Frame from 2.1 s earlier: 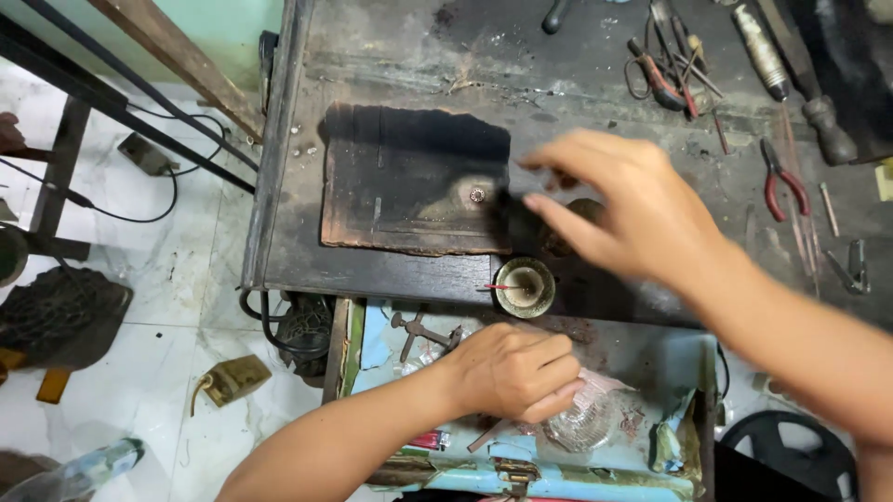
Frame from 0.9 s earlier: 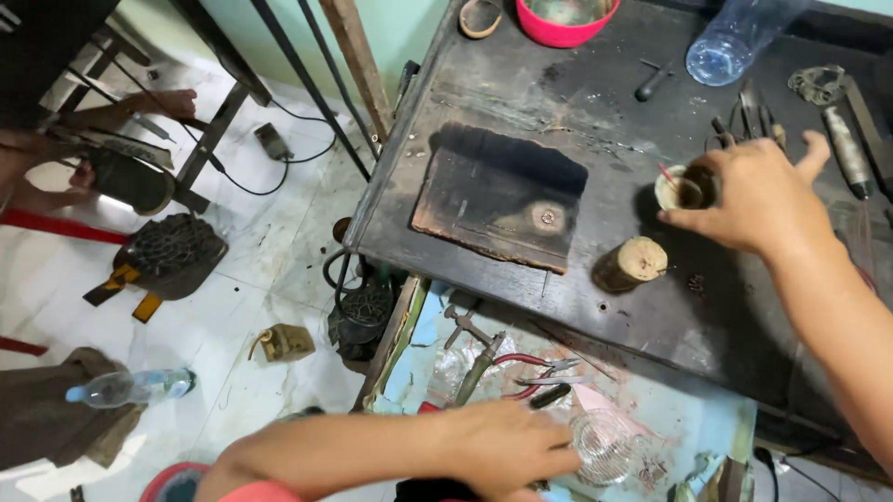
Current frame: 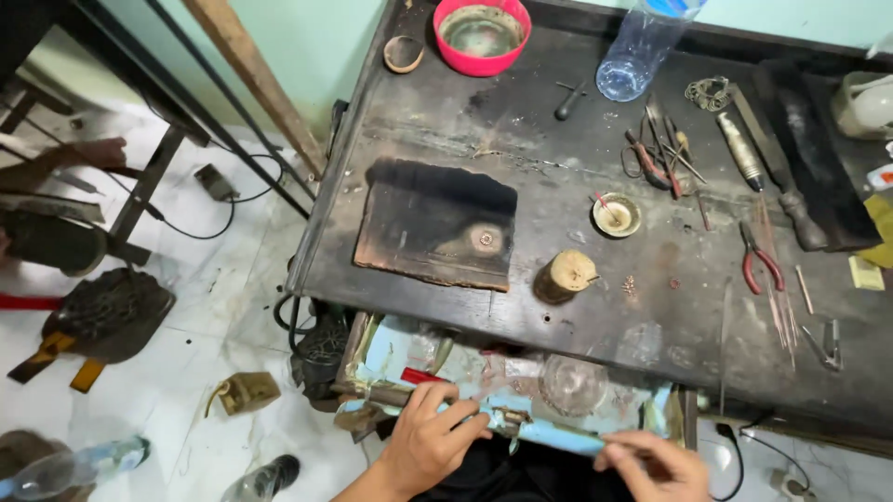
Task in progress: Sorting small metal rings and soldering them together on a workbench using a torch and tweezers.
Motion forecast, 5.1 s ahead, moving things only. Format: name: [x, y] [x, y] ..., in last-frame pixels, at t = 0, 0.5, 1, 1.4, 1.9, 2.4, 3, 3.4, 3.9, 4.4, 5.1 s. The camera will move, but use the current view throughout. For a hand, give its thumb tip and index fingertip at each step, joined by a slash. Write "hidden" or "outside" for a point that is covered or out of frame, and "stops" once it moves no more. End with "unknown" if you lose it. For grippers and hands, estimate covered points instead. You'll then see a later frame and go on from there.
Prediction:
metal gas soldering torch: hidden hidden [233, 185] [144, 245] [297, 326] [575, 340] [533, 351] [521, 357] [509, 349] [467, 323] [485, 324]
red lighter: [423, 378] [423, 378] [423, 378] [423, 378] [423, 378] [449, 365] [466, 323] [507, 304] [449, 365] [455, 361] [465, 354]
left hand: [493, 422]/[482, 423] [212, 190]/[210, 184] [237, 177]/[256, 199] [198, 306]/[229, 323] [370, 396]/[377, 392] [471, 393]/[452, 360] [454, 301]/[489, 303] [500, 290]/[510, 318] [477, 391]/[463, 361] [457, 388]/[446, 352] [474, 400]/[468, 365]
right hand: [609, 442]/[603, 440] [490, 391]/[498, 406] [497, 397]/[500, 404] [459, 444]/[448, 417] [407, 454]/[398, 443] [546, 412]/[524, 399] [518, 438]/[541, 384] [507, 445]/[531, 385] [491, 430]/[518, 369] outside/[410, 488] outside/[422, 499]

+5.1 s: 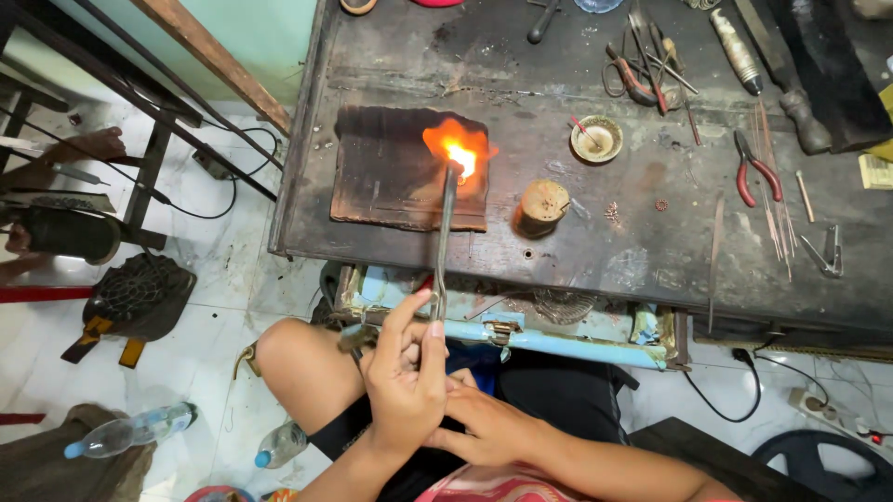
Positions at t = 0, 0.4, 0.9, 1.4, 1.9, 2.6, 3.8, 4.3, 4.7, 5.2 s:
metal gas soldering torch: [442, 254] [448, 261] [423, 257] [425, 245] [433, 243] [432, 244] [437, 244] [400, 248] [442, 244] [436, 240]
left hand: [436, 326]/[428, 294] [440, 335]/[434, 302] [416, 331]/[404, 294] [419, 323]/[410, 285] [425, 326]/[413, 287] [424, 325]/[415, 283] [428, 323]/[416, 281] [426, 305]/[417, 255] [430, 324]/[426, 279] [426, 320]/[422, 276]
right hand: [422, 440]/[410, 424] [425, 465]/[402, 403] [538, 324]/[540, 292] [575, 293]/[582, 284] [574, 291]/[582, 281] [574, 290]/[582, 278] [570, 292]/[577, 279] [567, 290]/[576, 276] [572, 293]/[582, 280] [576, 294]/[584, 283]

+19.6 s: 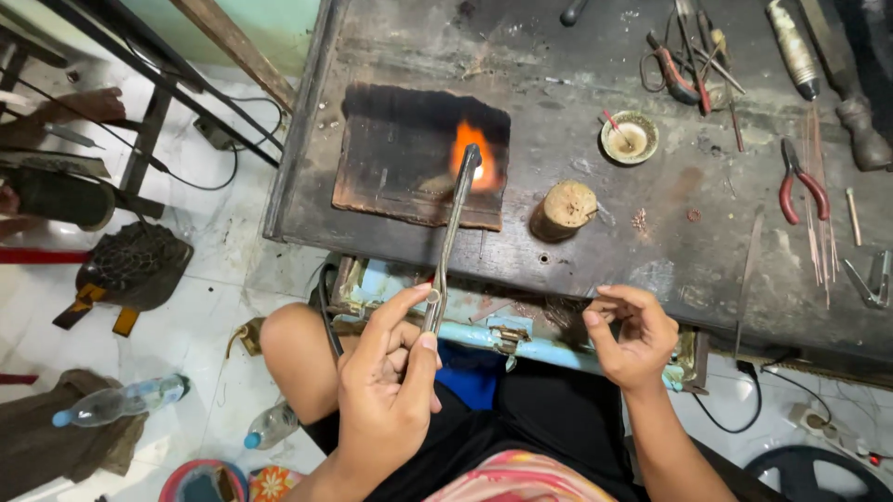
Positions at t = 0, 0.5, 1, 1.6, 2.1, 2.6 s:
metal gas soldering torch: [448, 243] [445, 241] [452, 242] [449, 238] [443, 234] [331, 191]
left hand: [427, 337]/[425, 287] [425, 334]/[424, 284] [432, 331]/[433, 285] [426, 325]/[431, 279] [418, 314]/[426, 268] [298, 262]/[296, 209]
right hand: [590, 308]/[604, 293] [591, 308]/[603, 292] [594, 322]/[605, 305] [548, 362]/[564, 335] [532, 362]/[551, 329] [535, 358]/[550, 333]

